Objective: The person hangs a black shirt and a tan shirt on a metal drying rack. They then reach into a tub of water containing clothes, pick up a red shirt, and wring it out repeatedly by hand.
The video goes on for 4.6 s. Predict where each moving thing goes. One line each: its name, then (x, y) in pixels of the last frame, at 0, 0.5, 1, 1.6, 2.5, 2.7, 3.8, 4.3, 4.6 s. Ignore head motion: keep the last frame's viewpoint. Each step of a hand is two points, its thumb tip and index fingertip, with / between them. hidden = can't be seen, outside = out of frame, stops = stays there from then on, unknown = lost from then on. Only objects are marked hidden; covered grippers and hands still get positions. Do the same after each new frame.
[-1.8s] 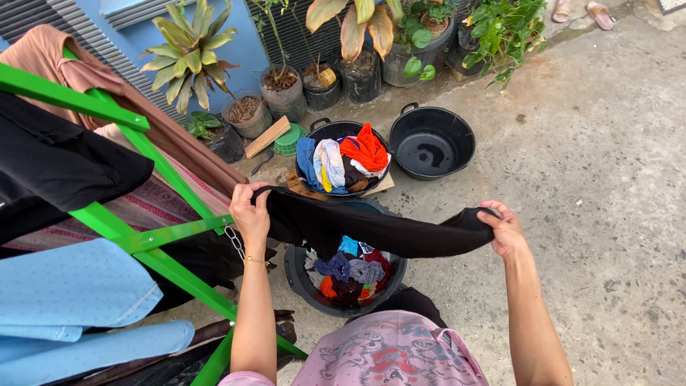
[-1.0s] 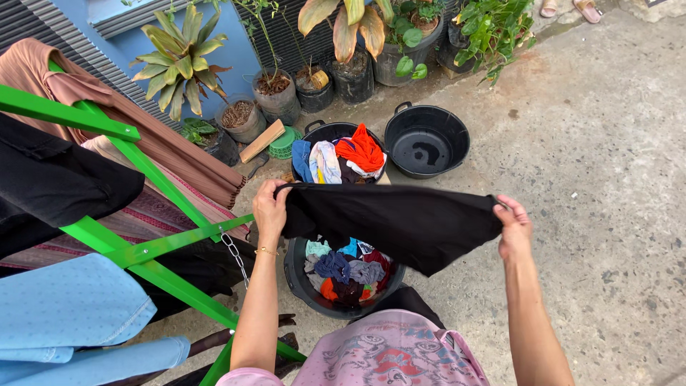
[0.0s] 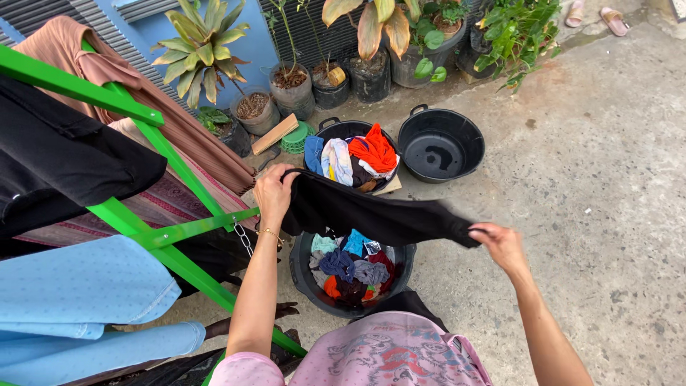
black shirt: (370, 214) (395, 227) (374, 213) (403, 224) (415, 219) (410, 218) (387, 206) (381, 212) (364, 209)
left hand: (294, 172)/(290, 168) (295, 181)/(291, 176) (345, 183)/(342, 178) (381, 216)/(381, 203) (361, 191)/(360, 185) (348, 183)/(343, 177) (282, 149)/(291, 149) (370, 182)/(377, 176) (368, 190)/(365, 174)
right hand: (484, 229)/(486, 224) (517, 213)/(525, 211) (472, 186)/(479, 174) (425, 187)/(420, 202) (469, 199)/(463, 203) (478, 196)/(469, 200) (498, 233)/(500, 232) (413, 212)/(412, 189) (391, 211)/(397, 196)

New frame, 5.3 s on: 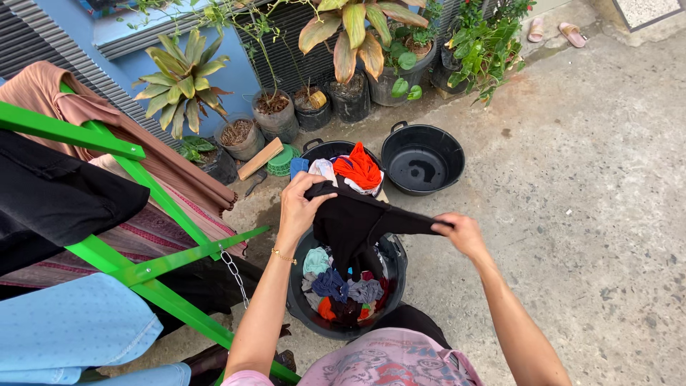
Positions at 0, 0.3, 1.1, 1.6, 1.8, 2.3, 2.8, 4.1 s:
black shirt: (356, 220) (361, 213) (360, 158) (353, 125) (334, 114) (315, 96) (337, 88) (314, 89)
left hand: (333, 196)/(324, 182) (323, 185)/(314, 176) (319, 141)/(311, 140) (309, 101)/(301, 99) (303, 81)/(294, 79) (284, 66)/(274, 66) (324, 48)/(312, 45) (253, 102)/(250, 102)
right hand: (435, 226)/(437, 217) (451, 212)/(461, 195) (415, 125)/(408, 120) (402, 76)/(396, 71) (386, 70)/(381, 67) (358, 61)/(354, 60) (323, 76)/(313, 73) (340, 59)/(339, 67)

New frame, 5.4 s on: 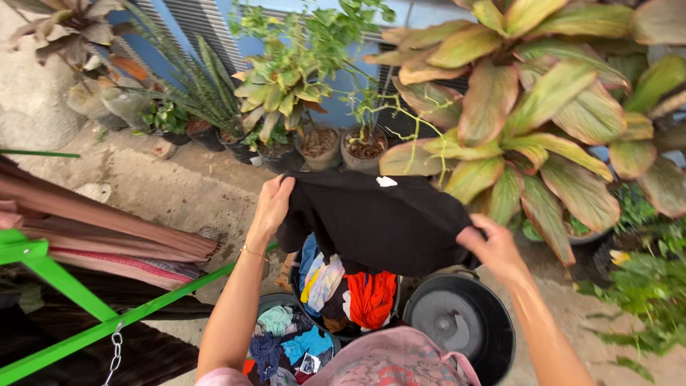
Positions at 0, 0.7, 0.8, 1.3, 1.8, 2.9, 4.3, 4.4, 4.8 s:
black shirt: (377, 220) (421, 250) (412, 233) (406, 243) (389, 258) (419, 328) (342, 379) outside outside
left hand: (293, 178)/(298, 177) (335, 174)/(333, 174) (339, 176)/(339, 174) (320, 179)/(319, 178) (302, 186)/(303, 187) (310, 268)/(307, 258) outside outside outside
right hand: (464, 230)/(466, 222) (514, 267)/(516, 257) (504, 268)/(511, 258) (499, 267)/(502, 260) (525, 264)/(526, 256) (545, 298)/(543, 288) (437, 294)/(434, 294) (392, 295)/(389, 292) (281, 352)/(278, 341)

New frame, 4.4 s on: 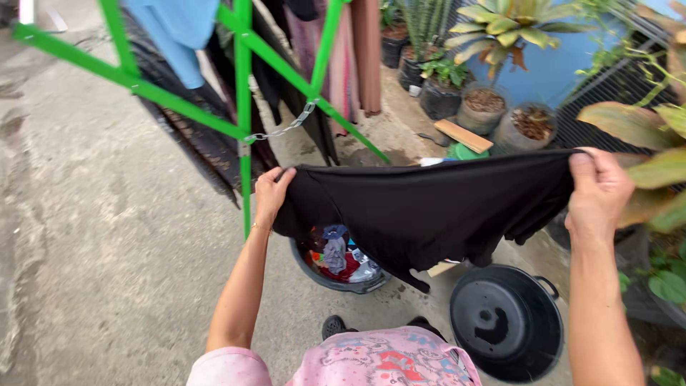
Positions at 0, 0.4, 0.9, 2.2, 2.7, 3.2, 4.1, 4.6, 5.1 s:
black shirt: (423, 209) (339, 193) (287, 214) (188, 200) (201, 171) (181, 175) (109, 163) (78, 135) (78, 93)
left hand: (297, 174)/(292, 181) (225, 198)/(226, 193) (272, 218)/(264, 175) (109, 163)/(92, 163) (100, 232)/(98, 198) (36, 201)/(33, 194) outside outside outside
right hand: (566, 159)/(565, 156) (445, 151)/(444, 146) (300, 156)/(299, 153) (270, 138)/(272, 134) (276, 55)/(274, 48) (260, 88)/(262, 84) (174, 64)/(182, 68) (135, 41)/(142, 42) (157, 18)/(156, 15)

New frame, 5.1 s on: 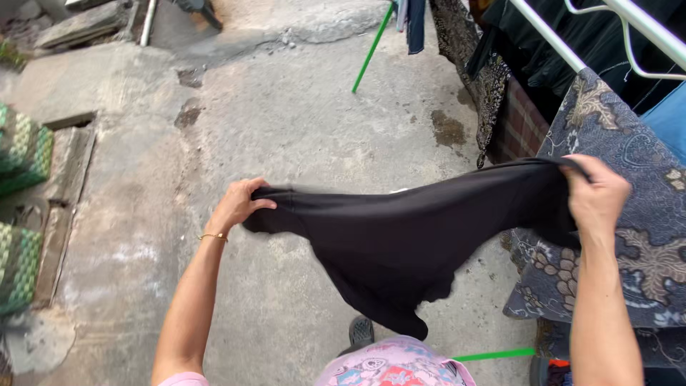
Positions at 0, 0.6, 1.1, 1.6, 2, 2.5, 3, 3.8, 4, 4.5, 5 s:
black shirt: (402, 236) (416, 166) (401, 105) (427, 37) (459, 18) (451, 13) outside outside outside outside (431, 14)
left hand: (276, 201)/(265, 187) (265, 103)/(266, 100) (309, 23)/(316, 23) outside outside outside outside outside outside outside outside
right hand: (554, 168)/(553, 163) (564, 134)/(568, 128) (580, 90)/(578, 87) (602, 75)/(596, 63) (605, 69)/(606, 60) (575, 27)/(577, 24) (511, 17)/(520, 16) outside outside outside (463, 48)/(494, 54)

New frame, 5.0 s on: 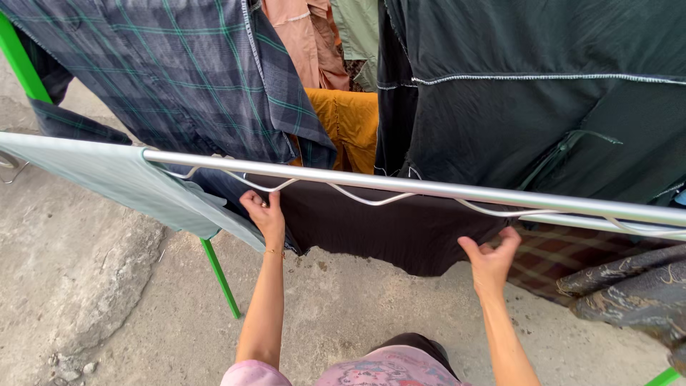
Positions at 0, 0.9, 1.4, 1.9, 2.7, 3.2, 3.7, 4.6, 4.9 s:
black shirt: (388, 227) (378, 239) (377, 225) (378, 233) (376, 241) (367, 211) (367, 226) (361, 206) (336, 184)
left hand: (274, 187)/(254, 189) (295, 221)/(286, 211) (299, 238)/(293, 233) (287, 249)/(289, 247) (286, 235)/(285, 216) (236, 167)/(243, 176) (273, 200)/(261, 203) (295, 223)/(286, 224) (357, 241)/(356, 238)
right hand: (463, 238)/(501, 224) (452, 255)/(459, 251) (449, 258)/(467, 253) (440, 262)/(435, 270) (447, 279)/(453, 253) (518, 202)/(514, 207) (448, 242)/(465, 230) (450, 264)/(450, 272) (497, 305)/(492, 299)

